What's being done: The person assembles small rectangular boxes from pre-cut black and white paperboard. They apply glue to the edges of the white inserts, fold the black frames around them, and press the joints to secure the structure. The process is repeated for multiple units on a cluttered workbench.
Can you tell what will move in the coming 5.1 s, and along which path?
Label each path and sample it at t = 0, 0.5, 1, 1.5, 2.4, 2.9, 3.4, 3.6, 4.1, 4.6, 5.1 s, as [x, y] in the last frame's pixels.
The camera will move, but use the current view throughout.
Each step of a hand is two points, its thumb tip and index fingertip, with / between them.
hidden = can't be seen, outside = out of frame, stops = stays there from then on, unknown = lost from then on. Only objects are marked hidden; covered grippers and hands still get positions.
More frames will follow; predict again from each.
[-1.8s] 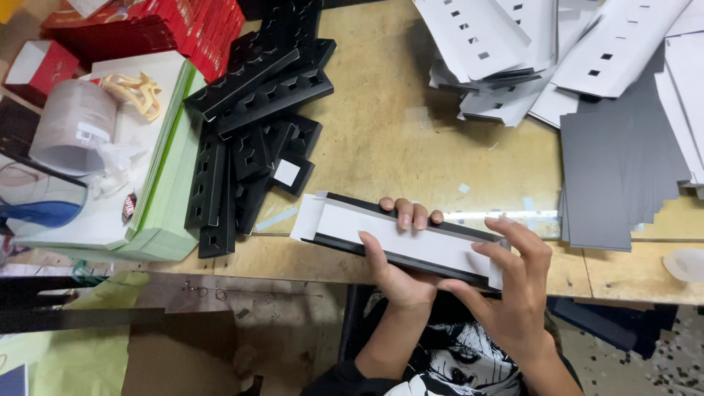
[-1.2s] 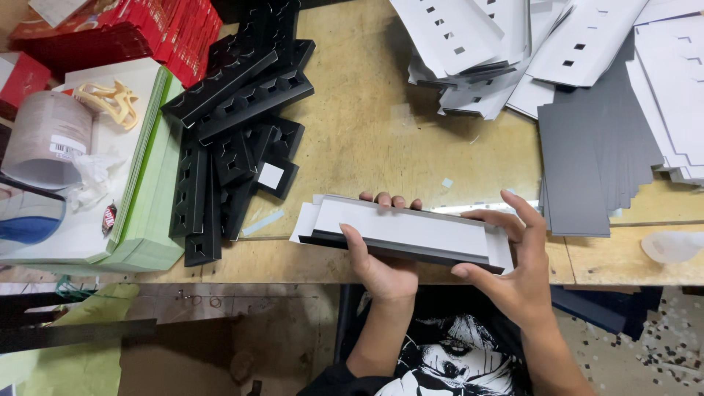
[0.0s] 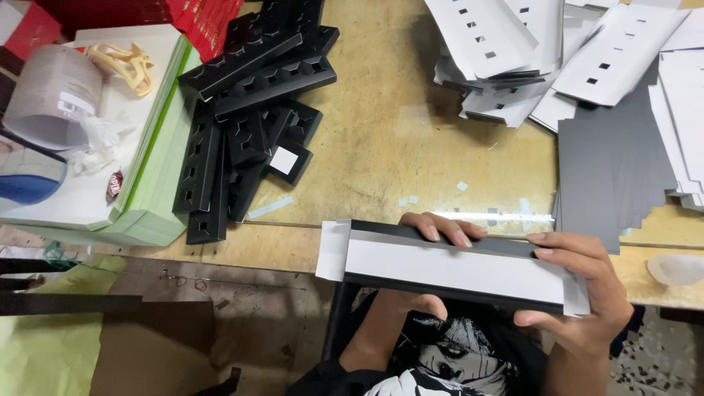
black and white paperboard box: [453, 267] [424, 239] [404, 247] [424, 245] [434, 263] [433, 262] [433, 260] [435, 257] [436, 256] [429, 253] [427, 254]
translucent plastic glue bottle: [676, 270] [676, 270] [636, 277] [590, 285] [559, 260] [561, 261] [601, 259] [604, 258] [603, 256] [649, 260] [653, 260]
left hand: [440, 311]/[433, 237] [424, 270]/[395, 218] [408, 272]/[384, 225] [432, 266]/[412, 219] [438, 294]/[422, 231] [437, 295]/[421, 232] [426, 290]/[413, 228] [425, 289]/[413, 228] [425, 285]/[412, 226] [417, 284]/[405, 226] [416, 283]/[404, 225]

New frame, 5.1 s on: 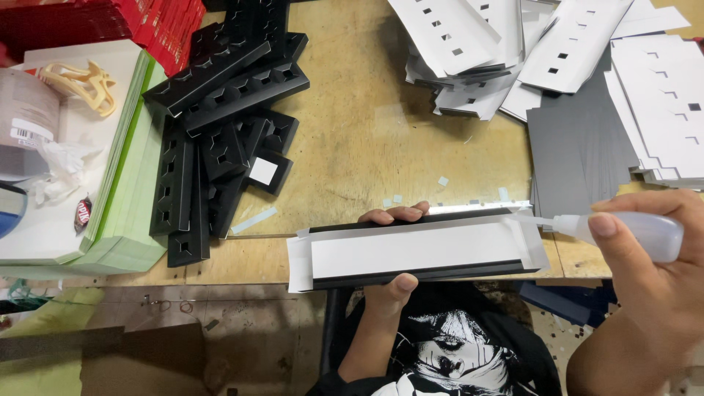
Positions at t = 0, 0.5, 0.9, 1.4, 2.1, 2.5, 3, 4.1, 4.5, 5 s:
black and white paperboard box: [416, 249] [415, 246] [421, 245] [430, 249] [435, 247] [436, 247] [427, 246] [424, 245] [417, 242] [403, 235]
translucent plastic glue bottle: [627, 233] [589, 247] [464, 240] [417, 232] [428, 226] [429, 225] [459, 224] [466, 223] [506, 216] [602, 223]
left hand: [408, 279]/[390, 222] [413, 274]/[394, 218] [428, 271]/[407, 218] [440, 264]/[414, 214] [442, 266]/[416, 206] [442, 265]/[419, 208] [433, 268]/[411, 217] [428, 267]/[408, 219] [419, 265]/[400, 214] [392, 259]/[374, 217]
right hand: [597, 212]/[610, 210] [560, 231]/[578, 221] [449, 230]/[462, 216] [402, 219]/[415, 209] [412, 210]/[425, 203] [413, 209]/[426, 203] [439, 205]/[454, 203] [448, 204]/[462, 203] [489, 195]/[503, 197] [623, 208]/[609, 205]

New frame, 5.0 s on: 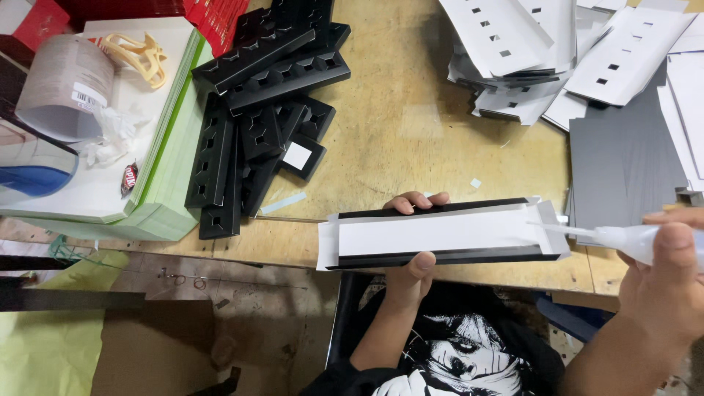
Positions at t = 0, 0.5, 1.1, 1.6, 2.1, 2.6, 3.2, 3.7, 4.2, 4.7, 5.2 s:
black and white paperboard box: [440, 233] [433, 251] [429, 263] [422, 263] [418, 263] [423, 261] [438, 265] [445, 264] [430, 261] [475, 287] [488, 291]
translucent plastic glue bottle: [649, 243] [675, 267] [677, 265] stops
left hand: [428, 256]/[410, 213] [426, 266]/[414, 223] [402, 266]/[403, 224] [411, 275]/[409, 231] [400, 267]/[401, 225] [402, 260]/[403, 222] [431, 271]/[429, 231] [436, 269]/[433, 231] [416, 257]/[424, 223] [453, 248]/[512, 280] [500, 285]/[535, 301]
right hand: [673, 230]/[655, 226] [673, 260]/[683, 245] [677, 257]/[697, 267] [531, 297]/[506, 251] [509, 273]/[486, 248] [522, 263]/[511, 255] [516, 265]/[477, 243] [526, 255]/[502, 254] [541, 294]/[545, 294] [520, 263]/[511, 200] [544, 262]/[523, 203]

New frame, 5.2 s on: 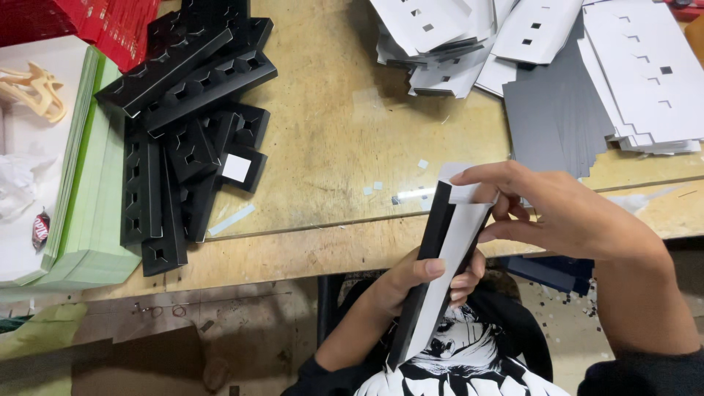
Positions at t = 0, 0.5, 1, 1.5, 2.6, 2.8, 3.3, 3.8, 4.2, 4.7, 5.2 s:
black and white paperboard box: [438, 273] [435, 254] [441, 254] [445, 250] [421, 228] [430, 230] [423, 236] [444, 254] [444, 262] stops
left hand: [442, 267]/[480, 274] [438, 265]/[471, 242] [444, 257]/[467, 225] [451, 269]/[467, 239] [405, 240]/[432, 204] [422, 249]/[422, 199] [412, 230]/[385, 196] [437, 232]/[418, 193] [441, 242]/[438, 225] [432, 229]/[433, 219] [437, 235]/[438, 231]
right hand: [490, 232]/[460, 178] [494, 234]/[470, 186] [475, 252]/[449, 184] [473, 256]/[455, 218] [472, 232]/[480, 179] [458, 227]/[446, 192] [451, 233]/[463, 185] [460, 255]/[475, 206] [470, 250]/[468, 230] [467, 241]/[475, 228] [466, 243]/[470, 236]

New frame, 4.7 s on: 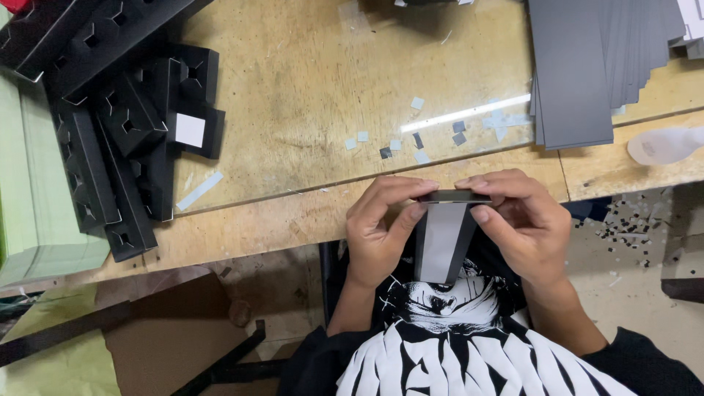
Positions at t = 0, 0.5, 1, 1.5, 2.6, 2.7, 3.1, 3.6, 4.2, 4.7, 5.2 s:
black and white paperboard box: [445, 233] [448, 232] [450, 237] [447, 231] [453, 301] [452, 304] [445, 304] stops
translucent plastic glue bottle: [664, 145] [664, 145] [664, 145] [664, 145] [664, 145] [664, 145] [680, 154] [574, 241] [542, 212] [547, 213] [597, 214]
left hand: [427, 202]/[428, 187] [434, 207]/[435, 202] [439, 217]/[441, 208] [435, 184]/[417, 155] [417, 187]/[451, 197] [417, 189]/[449, 201] [408, 190]/[435, 203] [404, 189]/[430, 195] stops
right hand: [473, 206]/[483, 190] [471, 208]/[477, 198] [476, 223]/[471, 199] [471, 173]/[475, 161] outside [685, 169]/outside [665, 164]/[695, 132] [553, 248]/[562, 221] [514, 214]/[529, 195] [520, 211]/[534, 194] [567, 202]/[582, 193]

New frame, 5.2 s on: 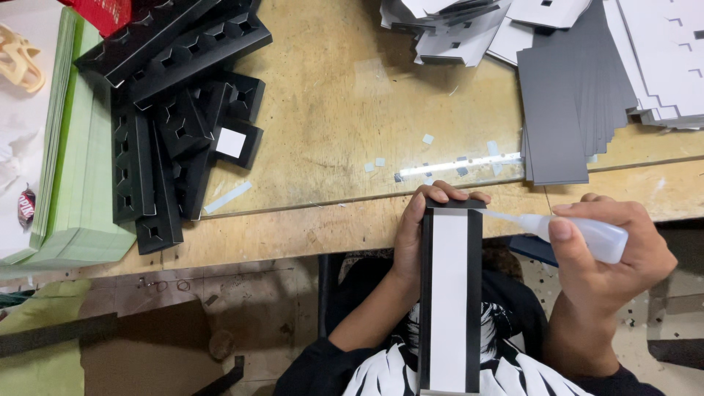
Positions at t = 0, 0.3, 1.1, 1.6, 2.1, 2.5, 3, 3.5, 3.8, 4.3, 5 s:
translucent plastic glue bottle: [581, 235] [589, 236] [636, 255] [650, 250] [652, 248] [647, 247] [646, 246] [648, 245] [653, 215] [629, 190] [624, 190]
left hand: [421, 197]/[445, 204] [422, 197]/[444, 205] [418, 176]/[429, 204] [427, 168]/[429, 209] [430, 170]/[426, 207] [438, 172]/[438, 205] [407, 171]/[437, 209] [420, 173]/[436, 209] [423, 175]/[447, 195] [445, 196]/[455, 188] [446, 210]/[457, 195]
right hand: [557, 215]/[568, 211] [566, 215]/[577, 210] [633, 236]/[631, 234] [653, 233]/[645, 236] [656, 233]/[647, 237] [654, 233]/[639, 231] [651, 231]/[641, 234] [658, 230]/[641, 229] [672, 217]/[658, 204] [608, 180]/[642, 171] [537, 210]/[509, 193]

